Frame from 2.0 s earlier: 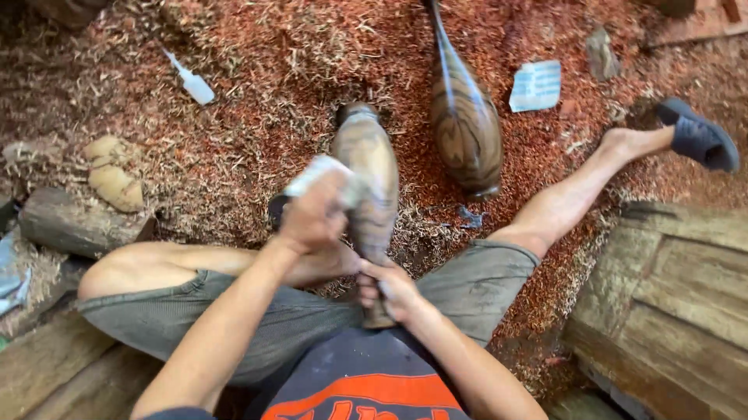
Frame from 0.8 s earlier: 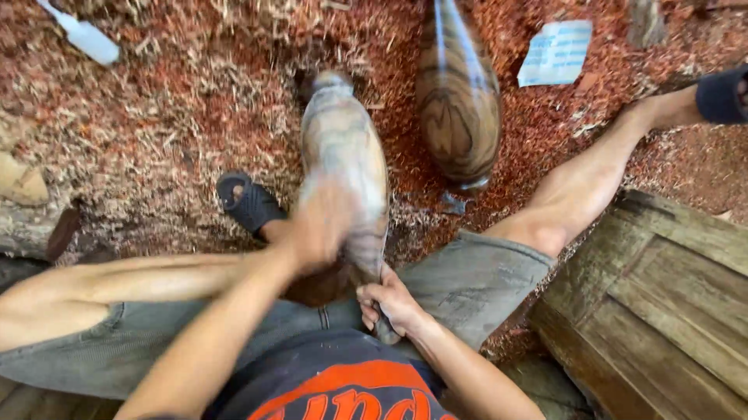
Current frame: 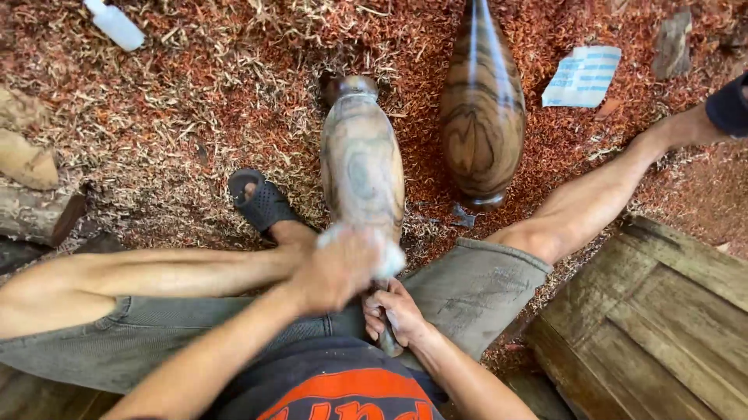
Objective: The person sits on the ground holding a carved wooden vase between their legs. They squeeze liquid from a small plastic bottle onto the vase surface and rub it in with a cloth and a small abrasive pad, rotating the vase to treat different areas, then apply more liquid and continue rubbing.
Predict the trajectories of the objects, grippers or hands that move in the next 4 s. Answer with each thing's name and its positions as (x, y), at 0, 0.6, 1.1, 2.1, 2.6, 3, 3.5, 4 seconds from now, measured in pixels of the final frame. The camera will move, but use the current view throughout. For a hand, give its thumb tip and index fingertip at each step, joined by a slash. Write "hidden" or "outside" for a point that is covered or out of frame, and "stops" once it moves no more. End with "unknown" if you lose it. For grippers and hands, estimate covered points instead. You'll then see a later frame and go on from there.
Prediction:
dusty matte wooden vase: (363, 184) (367, 187) (365, 198) (371, 196) (366, 190) (361, 181) (359, 182) (370, 201)
large blue-and-white sandpaper sheet: (368, 249) (340, 130) (356, 122) (354, 178) (377, 230) (372, 219) (385, 225) (370, 163)
left hand: (364, 265)/(381, 246) (353, 163)/(355, 141) (369, 149)/(370, 132) (357, 217)/(355, 180) (372, 254)/(385, 233) (370, 249)/(383, 223) (392, 247)/(391, 227) (367, 190)/(373, 169)
right hand: (373, 299)/(369, 283) (367, 296)/(369, 292) (366, 293)/(367, 291) (366, 289)/(382, 256) (370, 295)/(369, 262) (351, 283)/(381, 241) (352, 276)/(362, 250) (348, 284)/(379, 242)

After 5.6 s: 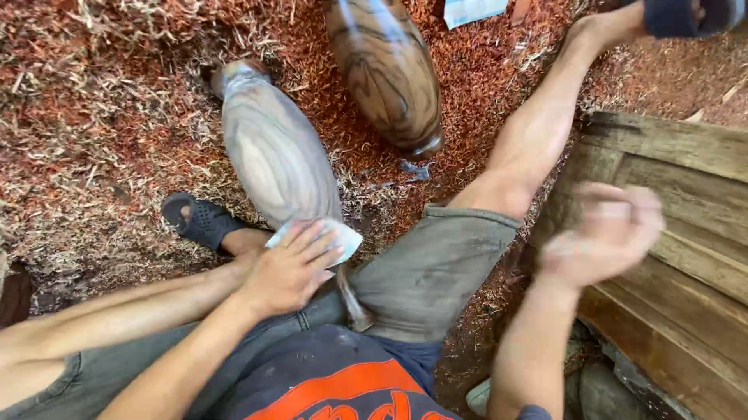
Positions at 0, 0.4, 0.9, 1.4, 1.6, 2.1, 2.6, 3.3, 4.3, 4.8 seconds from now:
dusty matte wooden vase: (286, 173) (255, 187) (279, 167) (276, 196) (276, 196) (255, 205) (219, 212) (229, 198) (229, 195) (232, 206)
large blue-and-white sandpaper sheet: (321, 238) (215, 179) (290, 201) (196, 27) outside stops
small folded sandpaper piece: hidden (451, 195) (451, 195) (475, 217) (556, 269) (236, 148) (205, 117) (71, 282) (124, 149) (111, 133)
left hand: (309, 251)/(322, 233) (233, 224)/(227, 188) (299, 257)/(293, 203) (193, 47)/(175, 13) (201, 98)/(149, 56) (295, 279)/(291, 275) (240, 341)/(213, 305) (243, 340)/(218, 309) (251, 337)/(225, 304) (252, 340)/(224, 308)
right hand: (596, 215)/(597, 214) (401, 218)/(408, 210) (429, 202)/(433, 198) (470, 203)/(468, 205) (545, 220)/(563, 218) (284, 114)/(289, 102) (262, 106)/(286, 108) (226, 277)/(205, 251) (234, 188)/(223, 182) (228, 158)/(217, 151)

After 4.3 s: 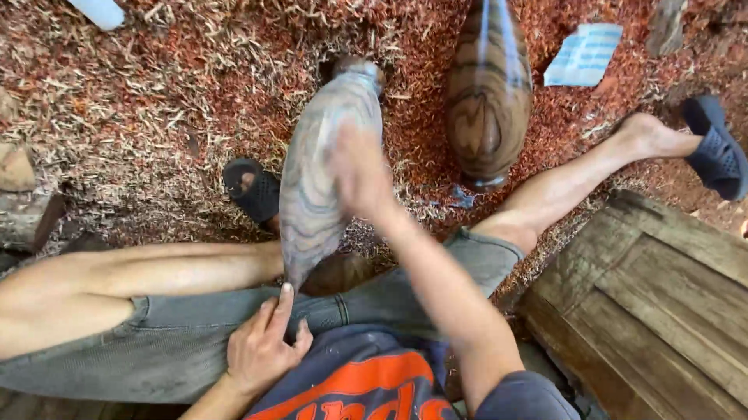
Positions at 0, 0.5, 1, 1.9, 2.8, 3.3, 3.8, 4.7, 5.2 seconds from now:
dusty matte wooden vase: (320, 181) (321, 192) (324, 188) (326, 196) (316, 198) (316, 196) (309, 194) (310, 196) (316, 195)
small folded sandpaper piece: (346, 138) (344, 119) (374, 98) (381, 104) (368, 117) (372, 118) (342, 151) (342, 123) (337, 178)
left hand: (301, 326)/(286, 287) (301, 329)/(285, 292) (302, 332)/(287, 296) (277, 355)/(308, 294) (278, 336)/(267, 298) stops
right hand: (332, 177)/(323, 167) (343, 148)/(334, 138) (371, 125)/(363, 104) (365, 122)/(362, 106) (357, 124)/(348, 111) (346, 159)/(337, 142) (327, 173)/(321, 164) (321, 162)/(315, 155) (327, 185)/(330, 153)

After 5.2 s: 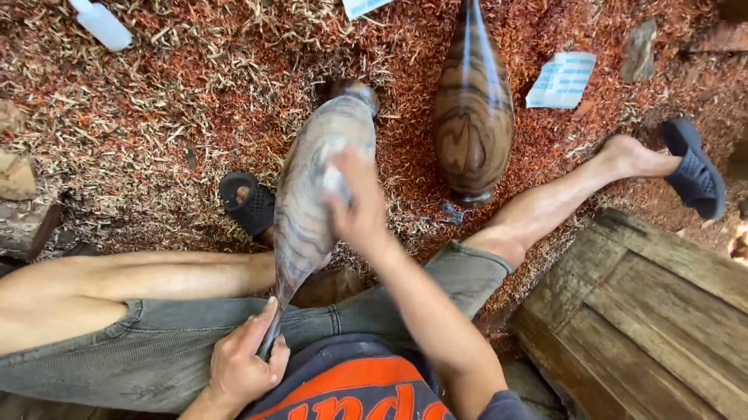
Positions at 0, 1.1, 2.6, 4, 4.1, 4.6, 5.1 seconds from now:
dusty matte wooden vase: (316, 201) (311, 200) (307, 190) (301, 200) (301, 186) stops
small folded sandpaper piece: (337, 180) (328, 221) (352, 120) (339, 149) (276, 246) (268, 240) (276, 234)
left hand: (278, 340)/(271, 300) (274, 343)/(269, 305) (254, 333)/(253, 291) (260, 348)/(248, 294) (243, 341)/(232, 287) (250, 338)/(241, 292) (256, 335)/(247, 293)
right hand: (327, 191)/(330, 160) (332, 219)/(321, 205) (347, 147)/(343, 127) (335, 164)/(337, 129) (301, 232)/(291, 201) (291, 239)/(274, 222) (297, 240)/(278, 221)

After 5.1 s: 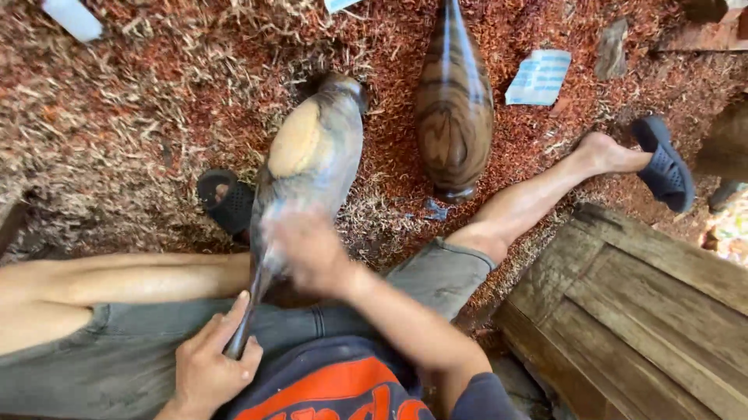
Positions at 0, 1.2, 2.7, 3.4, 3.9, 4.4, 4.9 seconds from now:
small folded sandpaper piece: (273, 233) (329, 139) (267, 265) (339, 101) (310, 151) (279, 206) (262, 242)
left hand: (250, 335)/(243, 292) (258, 336)/(252, 293) (253, 343)/(244, 293) (256, 345)/(249, 294) (260, 348)/(257, 300) (252, 345)/(248, 297) (242, 347)/(237, 293)
right hand: (293, 239)/(276, 220) (323, 174)/(313, 155) (289, 260)/(274, 243) (332, 150)/(325, 128) (307, 192)/(298, 171) (286, 236)/(271, 213) (282, 256)/(263, 233)

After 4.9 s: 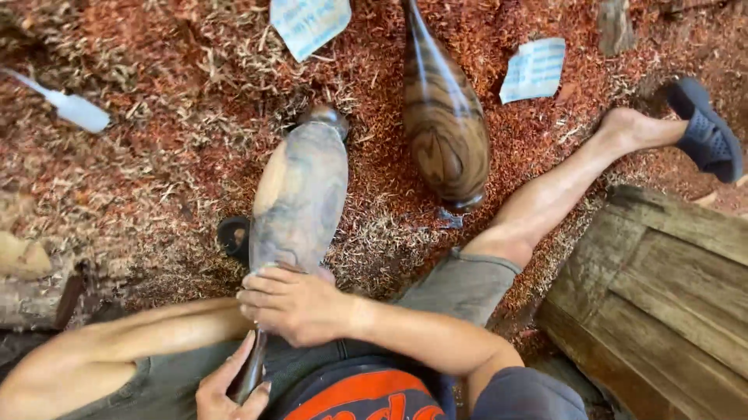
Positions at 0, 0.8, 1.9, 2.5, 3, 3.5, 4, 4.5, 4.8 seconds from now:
dusty matte wooden vase: (296, 216) (289, 224) (292, 222) (297, 231) (293, 234) (293, 234) (294, 230) (291, 235) (281, 232)
small folded sandpaper piece: (257, 286) hidden hidden (309, 151) (311, 162) (308, 154) (300, 155) (316, 165) (295, 175)
left hand: (262, 384)/(249, 333) (254, 389)/(242, 335) (267, 383)/(256, 335) (274, 383)/(263, 335) (271, 388)/(260, 341) (268, 387)/(258, 340) (271, 387)/(260, 340) (259, 394)/(246, 340) (234, 399)/(235, 340)
right hand: (278, 295)/(255, 277) (283, 261)/(274, 232) (299, 252)/(288, 248) (311, 178)/(303, 159) (306, 181)/(301, 152) (305, 175)/(293, 149) (303, 183)/(293, 160) (322, 171)/(310, 161) (294, 201)/(290, 176)

